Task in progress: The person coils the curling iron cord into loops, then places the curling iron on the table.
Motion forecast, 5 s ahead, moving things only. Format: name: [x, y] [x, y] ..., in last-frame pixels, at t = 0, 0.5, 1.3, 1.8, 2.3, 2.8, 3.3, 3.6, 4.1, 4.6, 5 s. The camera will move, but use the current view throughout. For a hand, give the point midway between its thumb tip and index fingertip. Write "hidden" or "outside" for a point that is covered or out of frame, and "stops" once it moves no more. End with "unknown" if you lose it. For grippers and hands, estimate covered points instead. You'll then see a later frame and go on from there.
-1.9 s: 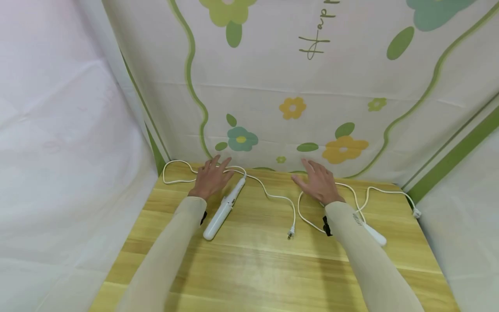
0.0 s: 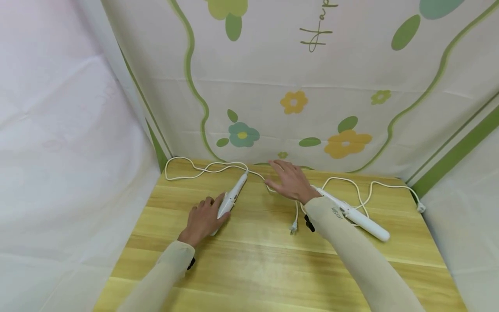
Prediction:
white curling iron with cord: [229, 202] [229, 200] [224, 202] [220, 206] [220, 210] [218, 210] [223, 208] [225, 206] [227, 205] [217, 205] [219, 208]
left hand: [226, 204] [224, 213] [213, 212] [207, 217] [204, 221] [199, 219] [203, 214] [206, 212] [206, 210] [197, 210] [200, 214]
right hand: [267, 172] [261, 175] [253, 179] [249, 187] [250, 196] [254, 203] [260, 208] [263, 209] [271, 208] [286, 203] [287, 204]

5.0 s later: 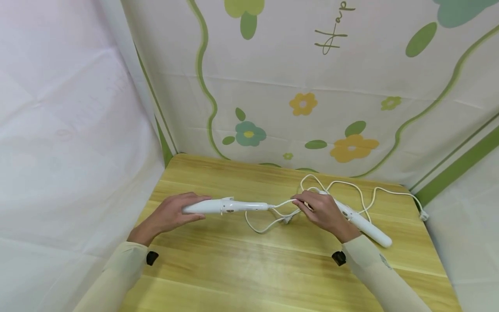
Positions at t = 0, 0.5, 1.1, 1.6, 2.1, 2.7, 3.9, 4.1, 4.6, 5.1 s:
white curling iron with cord: [225, 205] [229, 207] [233, 210] [234, 218] [237, 202] [234, 214] [237, 210] [237, 204] [227, 185] [232, 215]
left hand: [205, 211] [209, 213] [213, 215] [216, 222] [218, 209] [214, 219] [216, 215] [215, 211] [206, 199] [212, 218]
right hand: [294, 204] [288, 209] [275, 218] [273, 217] [274, 215] [272, 215] [271, 219] [270, 215] [275, 213] [276, 209]

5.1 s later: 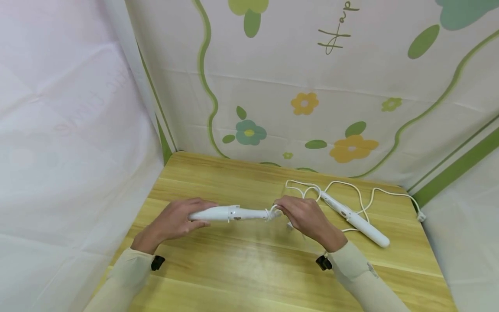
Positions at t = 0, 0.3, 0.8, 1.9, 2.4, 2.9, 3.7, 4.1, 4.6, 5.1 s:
white curling iron with cord: [232, 213] [233, 223] [233, 215] [227, 194] [232, 220] [235, 227] [237, 208] [227, 194] [230, 214] [235, 238]
left hand: [212, 217] [212, 224] [213, 218] [208, 204] [210, 224] [214, 229] [216, 216] [205, 205] [209, 221] [215, 238]
right hand: [277, 208] [274, 212] [274, 220] [272, 223] [273, 214] [272, 214] [267, 220] [275, 226] [272, 217] [272, 215]

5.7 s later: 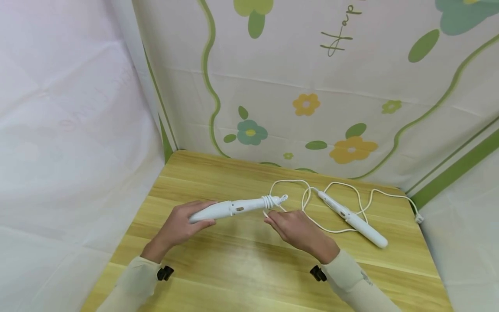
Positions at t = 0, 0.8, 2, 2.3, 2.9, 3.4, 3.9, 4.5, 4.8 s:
white curling iron with cord: [235, 207] [226, 197] [235, 215] [238, 208] [224, 187] [238, 229] [238, 226] [239, 207] [232, 195]
left hand: [214, 215] [206, 209] [216, 222] [218, 217] [205, 203] [217, 231] [217, 228] [217, 215] [211, 207]
right hand: [269, 225] [275, 226] [268, 223] [268, 224] [273, 222] [273, 214] [271, 217] [269, 223] [270, 225]

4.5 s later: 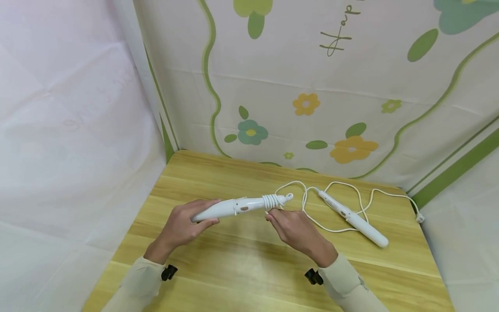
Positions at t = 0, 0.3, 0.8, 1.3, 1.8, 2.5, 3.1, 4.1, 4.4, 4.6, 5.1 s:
white curling iron with cord: [239, 206] [232, 194] [239, 220] [242, 234] [241, 212] [242, 207] [238, 209] [241, 217] [242, 213] [243, 210] [236, 199]
left hand: [217, 214] [212, 206] [219, 226] [220, 235] [219, 219] [222, 215] [218, 217] [222, 224] [222, 220] [223, 218] [216, 210]

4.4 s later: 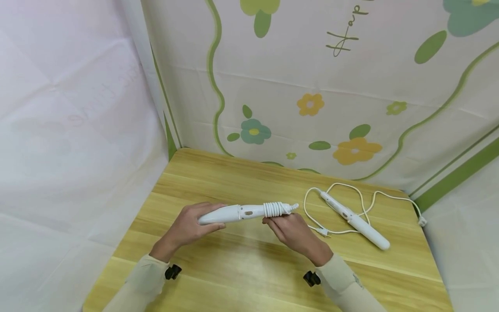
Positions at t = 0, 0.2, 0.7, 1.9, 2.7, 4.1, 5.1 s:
white curling iron with cord: [244, 212] [245, 209] [239, 198] [243, 230] [241, 201] [242, 213] [238, 197]
left hand: [224, 218] [225, 216] [218, 209] [223, 232] [221, 211] [224, 221] [220, 210]

